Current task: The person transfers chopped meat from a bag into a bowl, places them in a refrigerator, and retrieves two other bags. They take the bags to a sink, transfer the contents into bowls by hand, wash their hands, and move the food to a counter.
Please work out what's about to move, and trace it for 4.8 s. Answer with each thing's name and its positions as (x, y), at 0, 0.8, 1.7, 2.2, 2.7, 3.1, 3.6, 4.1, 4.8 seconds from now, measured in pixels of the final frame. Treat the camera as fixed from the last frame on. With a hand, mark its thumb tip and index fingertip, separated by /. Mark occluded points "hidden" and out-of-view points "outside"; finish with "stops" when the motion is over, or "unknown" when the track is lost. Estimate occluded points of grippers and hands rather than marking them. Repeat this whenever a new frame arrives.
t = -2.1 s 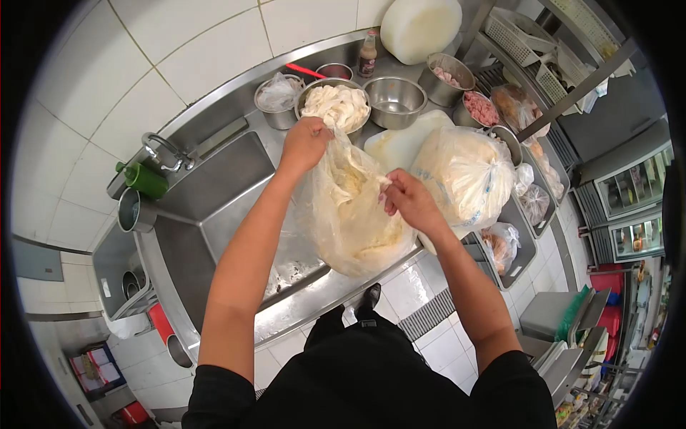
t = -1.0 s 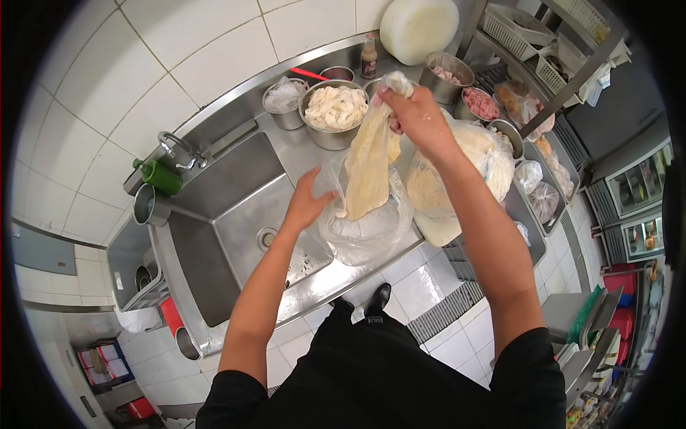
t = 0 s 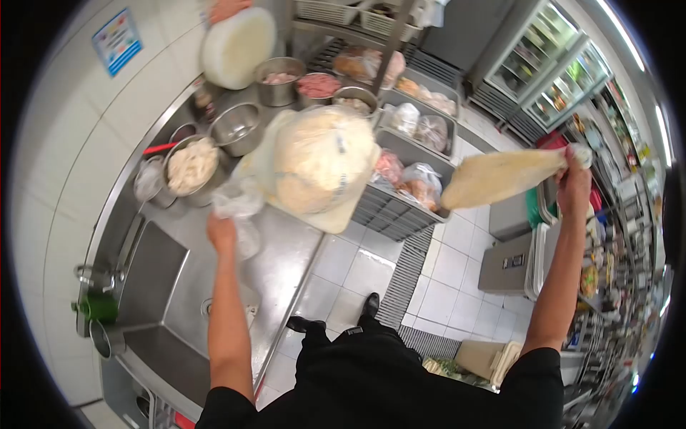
yellowish plastic bag of meat: (502, 176) (548, 309) (573, 310) (604, 221) (590, 172) (589, 162) (591, 171) (605, 184) (614, 194)
clear empty plastic bag: (239, 209) (486, 166) (553, 245) (553, 245) (553, 245) (553, 245) (553, 245) hidden hidden
left hand: (228, 212)/(221, 207) (504, 163)/(503, 161) (480, 183)/(476, 182) (493, 140)/(491, 141) (474, 126)/(470, 127) (523, 109)/(521, 110) (520, 115)/(517, 115) (534, 123)/(531, 123) (596, 189)/(594, 192)
right hand: (571, 146)/(564, 151) (571, 307)/(565, 309) (602, 318)/(597, 320) (629, 225)/(627, 227) (610, 176)/(608, 178) (607, 165)/(605, 166) (610, 178)/(607, 178) (623, 185)/(621, 186) (629, 198)/(627, 199)

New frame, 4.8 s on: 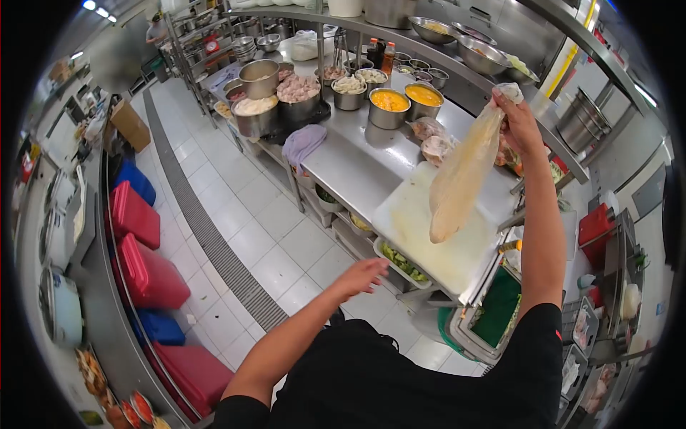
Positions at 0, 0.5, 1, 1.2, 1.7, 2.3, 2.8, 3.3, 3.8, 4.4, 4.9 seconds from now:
yellowish plastic bag of meat: (463, 177) (329, 68) (249, 27) (248, 47) (253, 56) (257, 62) (257, 62) (258, 59) (252, 48) (250, 47) (252, 39)
left hand: (384, 261)/(388, 260) (301, 98)/(326, 101) (231, 20)/(241, 19) (244, 23)/(247, 29) (259, 34)/(258, 36) (249, 61)/(255, 57) (246, 57)/(246, 58) (249, 51)/(252, 53) (243, 22)/(246, 23) (257, 17)/(261, 19) (249, 4)/(254, 5)
right hand: (497, 86)/(497, 101) outside/(326, 3) outside/(268, 4) (257, 41)/(261, 47) (260, 38)/(266, 38) (264, 36)/(265, 40) (272, 31)/(272, 35) (271, 27)/(270, 31) (267, 26)/(269, 30) (256, 30)/(256, 32) (257, 46)/(261, 49)

